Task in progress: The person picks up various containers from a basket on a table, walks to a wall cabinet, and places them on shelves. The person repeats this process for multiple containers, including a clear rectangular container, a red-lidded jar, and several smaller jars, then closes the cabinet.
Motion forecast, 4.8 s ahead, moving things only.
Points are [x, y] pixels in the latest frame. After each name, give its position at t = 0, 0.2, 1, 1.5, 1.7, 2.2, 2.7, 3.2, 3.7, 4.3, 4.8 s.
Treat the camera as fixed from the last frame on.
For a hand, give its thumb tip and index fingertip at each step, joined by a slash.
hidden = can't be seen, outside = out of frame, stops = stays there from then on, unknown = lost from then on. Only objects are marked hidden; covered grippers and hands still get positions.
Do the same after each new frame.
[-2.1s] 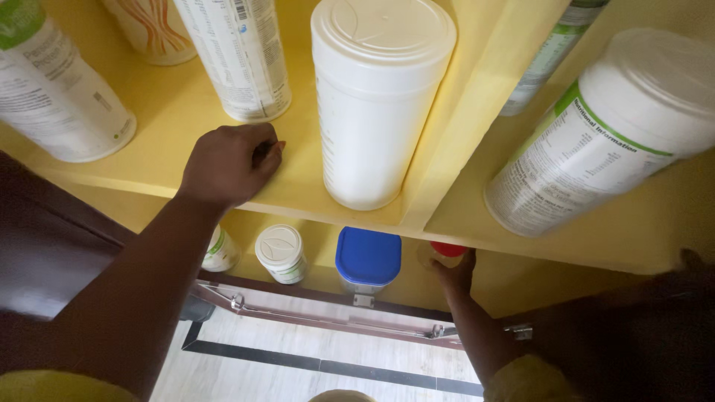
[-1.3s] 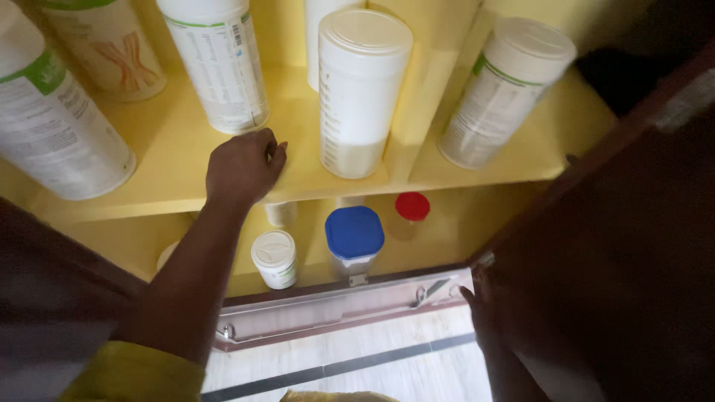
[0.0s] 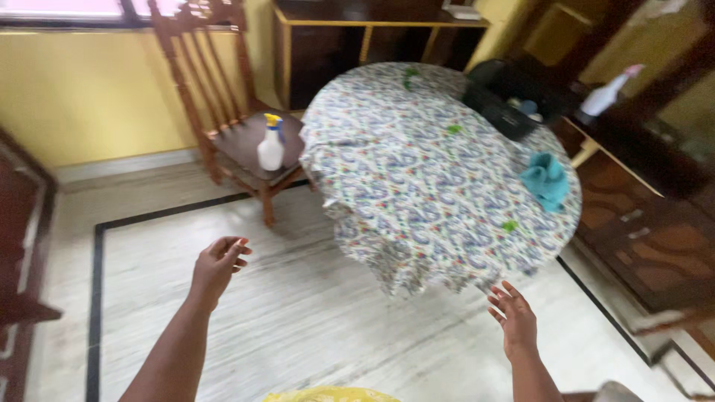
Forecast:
left hand: [239, 244]/[245, 245] [306, 222]/[309, 223] [488, 162]/[489, 166] [567, 169]/[567, 171] [591, 174]/[589, 175] [611, 151]/[609, 152] [607, 127]/[606, 128] [585, 118]/[580, 119] [571, 128]/[565, 128] [546, 138]/[538, 139] [586, 170]/[576, 172]
right hand: [503, 296]/[503, 283] [579, 333]/[579, 321] outside outside outside outside outside outside/[710, 131] [666, 100]/[652, 104] [594, 65]/[584, 63] [518, 91]/[509, 81]

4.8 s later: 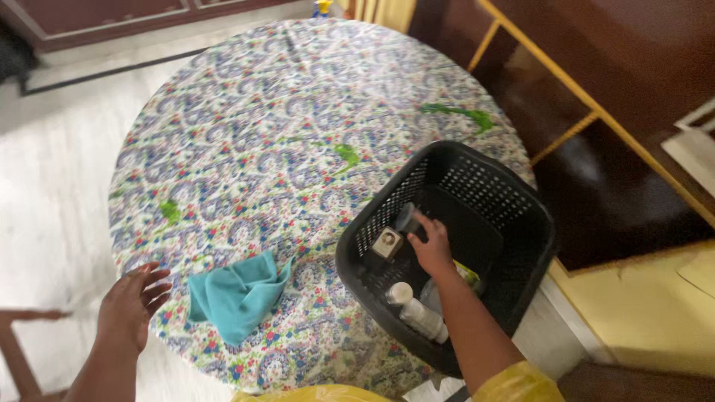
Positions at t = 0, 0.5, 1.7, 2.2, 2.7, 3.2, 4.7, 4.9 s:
small clear round plastic tub: [409, 219] [424, 207] [192, 151] [147, 116] [112, 83] [118, 32] outside outside
left hand: [143, 273]/[156, 267] [79, 327]/[93, 316] outside outside outside outside outside outside
right hand: [408, 236]/[418, 210] [429, 211]/[443, 201] [192, 162]/[197, 159] [146, 119]/[159, 117] [109, 87]/[123, 91] [113, 30]/[128, 38] outside outside

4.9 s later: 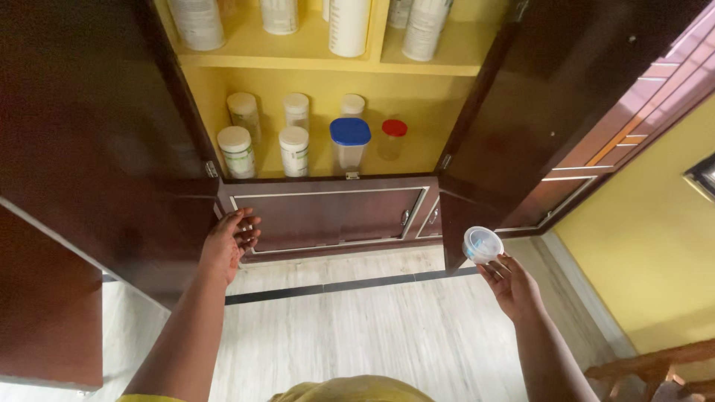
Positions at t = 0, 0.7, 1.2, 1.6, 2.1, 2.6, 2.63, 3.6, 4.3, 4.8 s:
small clear round plastic tub: [481, 246] [414, 156] [397, 133] [365, 122] [354, 113] [353, 117] stops
left hand: [238, 213]/[248, 213] [269, 125]/[277, 129] [290, 119]/[298, 125] [309, 130]/[311, 138] [334, 139]/[334, 145] [335, 146]/[333, 149] [335, 146]/[334, 150] [338, 145]/[332, 142] [333, 133]/[326, 122] [330, 111]/[332, 106]
right hand: [503, 258]/[495, 255] [439, 179]/[433, 179] [415, 160]/[415, 157] [381, 140]/[380, 143] [365, 132]/[364, 135] [363, 141]/[363, 145] [363, 140]/[363, 145] [365, 149]/[367, 149] [377, 143]/[383, 144] [437, 176]/[438, 178]

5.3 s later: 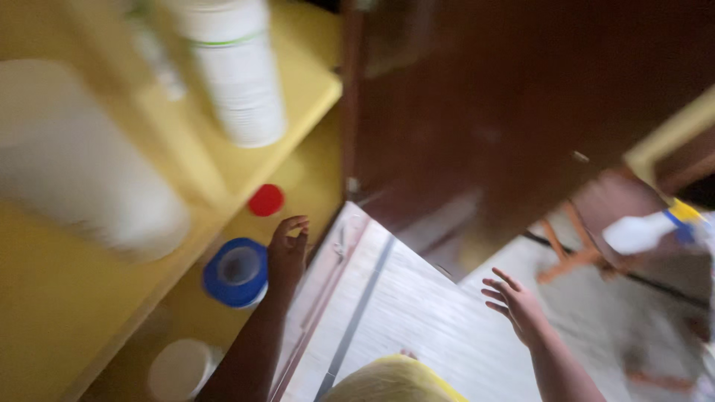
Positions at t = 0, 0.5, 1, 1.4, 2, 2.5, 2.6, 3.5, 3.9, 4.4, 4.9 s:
left hand: [306, 231]/[303, 219] [470, 285]/[469, 278] outside outside outside outside outside outside outside outside outside
right hand: [497, 280]/[493, 270] outside outside unknown

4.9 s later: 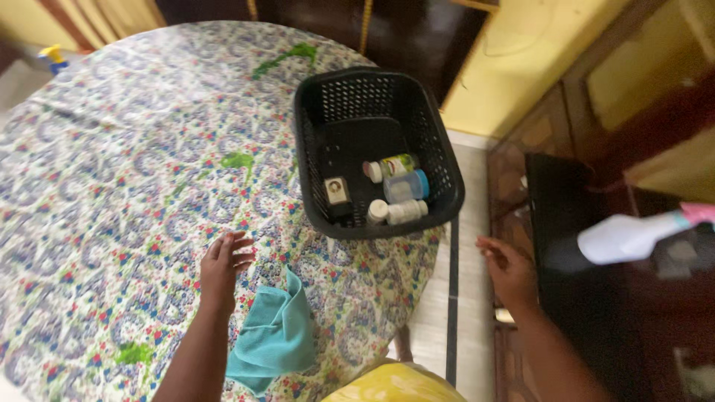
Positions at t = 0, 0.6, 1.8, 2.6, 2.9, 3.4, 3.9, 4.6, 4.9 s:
jar with light blue lid and cartoon label: [407, 186] [413, 174] [121, 396] outside outside outside outside outside outside
left hand: [228, 236]/[243, 235] [197, 305]/[210, 295] outside outside outside outside outside outside outside
right hand: [487, 257]/[483, 244] [431, 172]/[417, 159] [166, 385]/[75, 344] outside outside outside outside outside outside

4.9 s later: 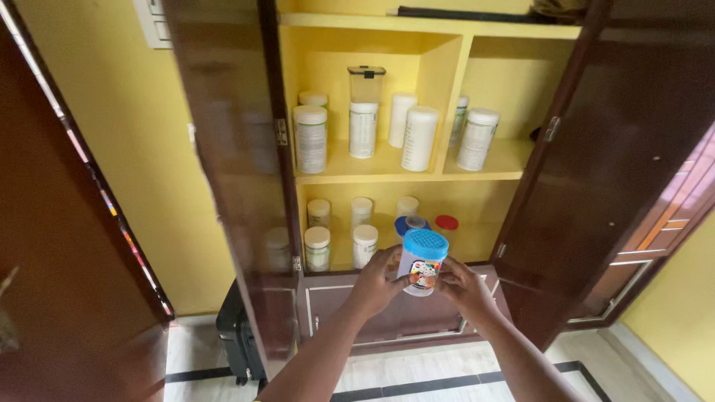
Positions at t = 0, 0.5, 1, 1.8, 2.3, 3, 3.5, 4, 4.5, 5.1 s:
jar with light blue lid and cartoon label: [422, 262] [411, 190] [386, 161] [377, 161] [376, 162] [376, 160] [376, 160] hidden hidden hidden
left hand: [416, 279]/[403, 245] [405, 215]/[393, 190] [382, 179]/[371, 161] [371, 181]/[364, 165] [371, 185]/[361, 166] [374, 213]/[369, 203] [427, 251]/[425, 241] [483, 322]/[485, 312] outside unknown
right hand: [433, 281]/[438, 255] [417, 210]/[415, 199] [391, 179]/[390, 171] [381, 182]/[382, 171] [381, 184]/[385, 168] [447, 241]/[446, 233] [551, 355]/[556, 345] outside unknown

